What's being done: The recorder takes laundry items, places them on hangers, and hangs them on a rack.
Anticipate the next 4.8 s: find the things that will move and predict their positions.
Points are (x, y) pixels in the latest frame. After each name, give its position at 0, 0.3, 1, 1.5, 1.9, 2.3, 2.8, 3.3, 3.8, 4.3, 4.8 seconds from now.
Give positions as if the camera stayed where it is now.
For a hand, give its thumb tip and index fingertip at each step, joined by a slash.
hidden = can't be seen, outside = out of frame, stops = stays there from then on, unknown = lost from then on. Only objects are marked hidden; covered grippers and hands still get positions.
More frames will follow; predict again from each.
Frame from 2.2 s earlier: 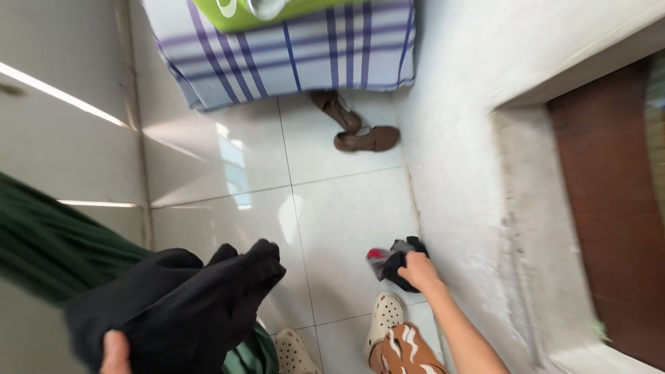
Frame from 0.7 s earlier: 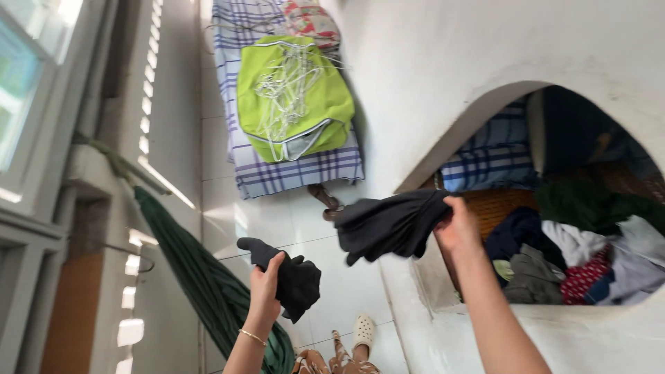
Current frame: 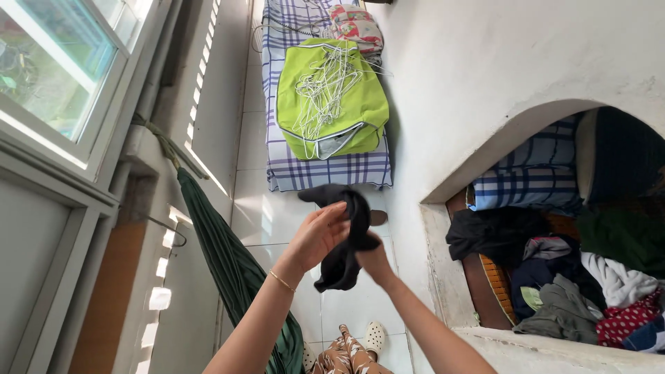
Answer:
black shorts: (345, 234) (358, 232) (350, 210) (343, 228) (327, 205) (286, 175) (252, 162) (218, 139) (210, 134) (222, 134) (218, 132)
tangled pile of white wire hangers: (327, 91) (327, 91) (327, 91) (327, 91) (327, 91) (327, 91) (327, 91) (327, 91) (327, 91) (307, 94) (312, 99)
left hand: (336, 204)/(346, 202) (348, 254)/(339, 237) (278, 210)/(292, 206) (313, 175)/(325, 184) (298, 162)/(304, 161) (237, 144)/(242, 143) (188, 153)/(188, 152) (192, 140)/(202, 144) (182, 138)/(189, 139) (195, 138)/(201, 138) (197, 136)/(203, 136)
right hand: (347, 248)/(349, 232) (386, 188)/(368, 191) (411, 177)/(400, 181) (397, 221)/(395, 221) (367, 210)/(361, 213) (349, 170)/(352, 174) (322, 147)/(323, 148) (307, 155)/(309, 160) (308, 132)/(310, 135) (322, 97)/(321, 100) (334, 101)/(333, 104)

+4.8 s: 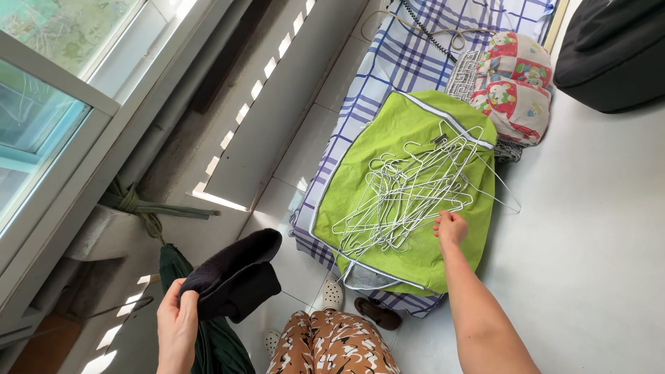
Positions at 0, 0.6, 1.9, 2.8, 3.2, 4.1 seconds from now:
black shorts: (233, 278) (241, 284) (244, 286) (264, 256) (270, 259) (277, 263)
white wire hanger with notches: hidden hidden hidden (433, 179) (433, 177) (457, 200)
tangled pile of white wire hangers: (414, 192) (410, 190) (419, 183) (401, 187) (401, 187) (405, 200)
left hand: (193, 290)/(204, 288) (198, 298)/(207, 294) (208, 304)/(217, 304) (230, 271)/(238, 271) (240, 271)/(248, 270) (253, 267)/(261, 267)
right hand: (442, 211)/(438, 213) (402, 214)/(404, 217) (392, 220)/(389, 227) (459, 181)/(454, 185) (452, 177)/(450, 182) (493, 140)/(490, 154)

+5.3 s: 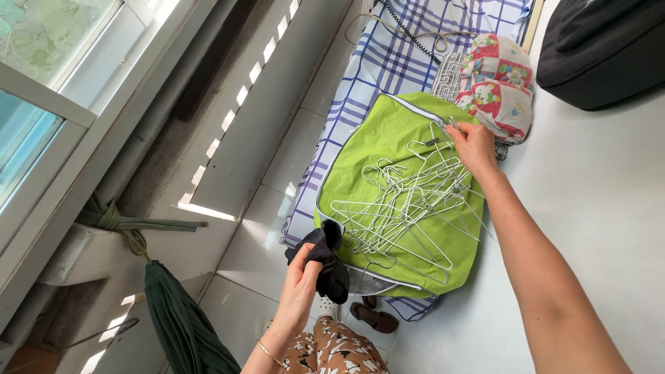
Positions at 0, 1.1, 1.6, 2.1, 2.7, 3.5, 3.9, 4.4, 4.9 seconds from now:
black shorts: (326, 262) (333, 253) (324, 238) (330, 229) (300, 243) (260, 268) (267, 276) (267, 324) (193, 362)
white wire hanger with notches: (447, 179) (480, 183) (486, 159) (461, 125) (394, 213) (439, 195) (393, 203) (266, 233) (250, 238)
left hand: (318, 263)/(330, 254) (330, 250)/(341, 241) (319, 236)/(329, 227) (313, 224)/(321, 219) (274, 231)/(284, 225) (234, 248)/(241, 246) (241, 246)/(251, 245) (254, 258)/(252, 264) (195, 306)/(196, 300)
right hand: (448, 128)/(453, 136) (420, 193)/(409, 181) (419, 174)/(412, 167) (464, 124)/(463, 115) (411, 220)/(408, 210) (456, 203)/(446, 197) (405, 214)/(399, 204) (278, 300)/(258, 284) (235, 205)/(243, 165)

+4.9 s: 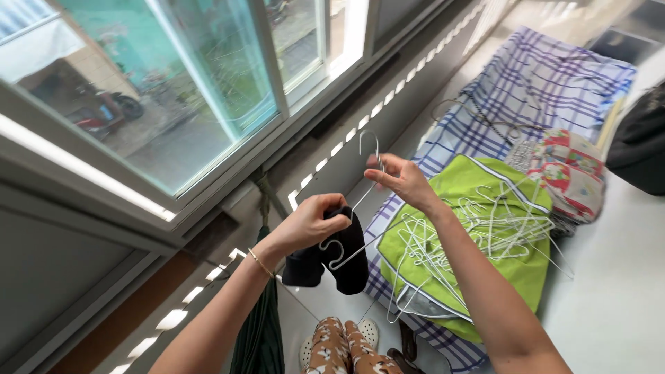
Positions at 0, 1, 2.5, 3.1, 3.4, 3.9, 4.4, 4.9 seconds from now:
black shorts: (330, 253) (254, 241) (250, 241) (273, 284) (254, 260) (260, 249) (241, 304) (206, 337)
white wire hanger with notches: (364, 208) (286, 188) (311, 190) (312, 187) (287, 125) (274, 116) (195, 242) (188, 275)
left hand: (345, 217)/(341, 218) (185, 191)/(190, 190) (241, 197)/(233, 182) (272, 211)/(272, 208) (241, 185)/(241, 184) (210, 195)/(212, 185) (133, 328)/(131, 312) outside/(99, 372)
right hand: (371, 176)/(377, 158) (313, 177)/(319, 197) (328, 169)/(337, 191) (335, 146)/(334, 149) (351, 168)/(353, 168) (298, 211)/(297, 209) (318, 214)/(308, 206) (289, 207)/(286, 203)

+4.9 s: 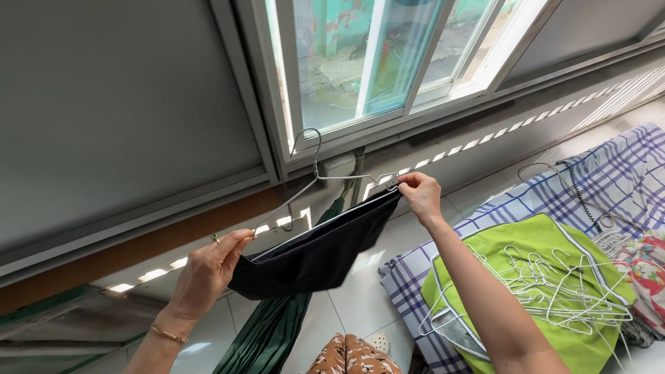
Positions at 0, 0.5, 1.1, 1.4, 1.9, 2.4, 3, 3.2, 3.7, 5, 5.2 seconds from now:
black shorts: (314, 252) (283, 258) (268, 247) (259, 256) (266, 215) (282, 206) (278, 210) (274, 211) (248, 223) (305, 257) (310, 255)
white wire hanger with notches: (319, 197) (291, 196) (267, 195) (266, 196) (262, 161) (267, 152) (264, 167) (260, 173) (261, 180) (312, 218) (315, 216)
left hand: (248, 247)/(252, 234) (227, 256)/(228, 245) (186, 260)/(188, 249) (190, 248)/(190, 238) (208, 252)/(210, 246) (262, 191)/(264, 190) (258, 187)/(263, 189) (248, 182)/(256, 184) (258, 198)/(273, 200) (305, 207)/(304, 201) (307, 197)/(305, 194)
right hand: (402, 184)/(399, 179) (359, 185)/(364, 180) (349, 162)/(342, 133) (288, 177)/(285, 173) (282, 144)/(282, 152) (275, 139)/(281, 149) (265, 150)/(274, 159) (267, 164)/(268, 162) (270, 168)/(276, 163) (326, 196)/(328, 195) (330, 206)/(331, 199)

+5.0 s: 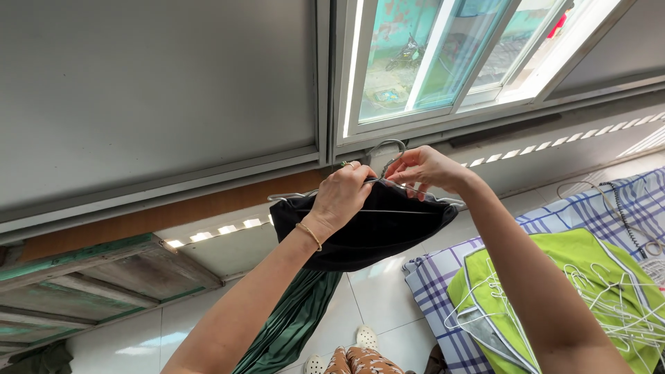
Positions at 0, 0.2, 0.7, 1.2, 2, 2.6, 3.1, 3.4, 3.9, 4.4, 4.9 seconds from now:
black shorts: (364, 229) (367, 228) (387, 230) (424, 229) (447, 227) (431, 239) (446, 235) (479, 219) (522, 210) (541, 206) (506, 211)
white wire hanger with notches: (374, 194) (376, 194) (392, 199) (425, 203) (442, 211) (415, 227) (431, 223) (468, 209) (507, 202) (522, 196) (502, 192)
small dark clothespin: hidden hidden hidden hidden (591, 282) (592, 281) (591, 275) (597, 278) (618, 273) (581, 190) (532, 182)
left hand: (372, 183)/(370, 178) (374, 174)/(371, 172) (396, 198)/(391, 193) (439, 199)/(425, 192) (445, 209)/(439, 203) (409, 229)/(414, 224) (420, 221)/(426, 217) (465, 213)/(468, 207) (510, 202)/(506, 199) (534, 198)/(527, 196) (510, 188)/(503, 183)
right hand: (390, 176)/(390, 177) (391, 187)/(390, 182) (411, 188)/(411, 187) (548, 213)/(542, 216) (563, 300)/(559, 301) (591, 290)/(596, 288) (582, 277)/(595, 278) (581, 277)/(600, 284) (609, 268)/(616, 272) (584, 196)/(577, 192) (548, 195)/(536, 165)

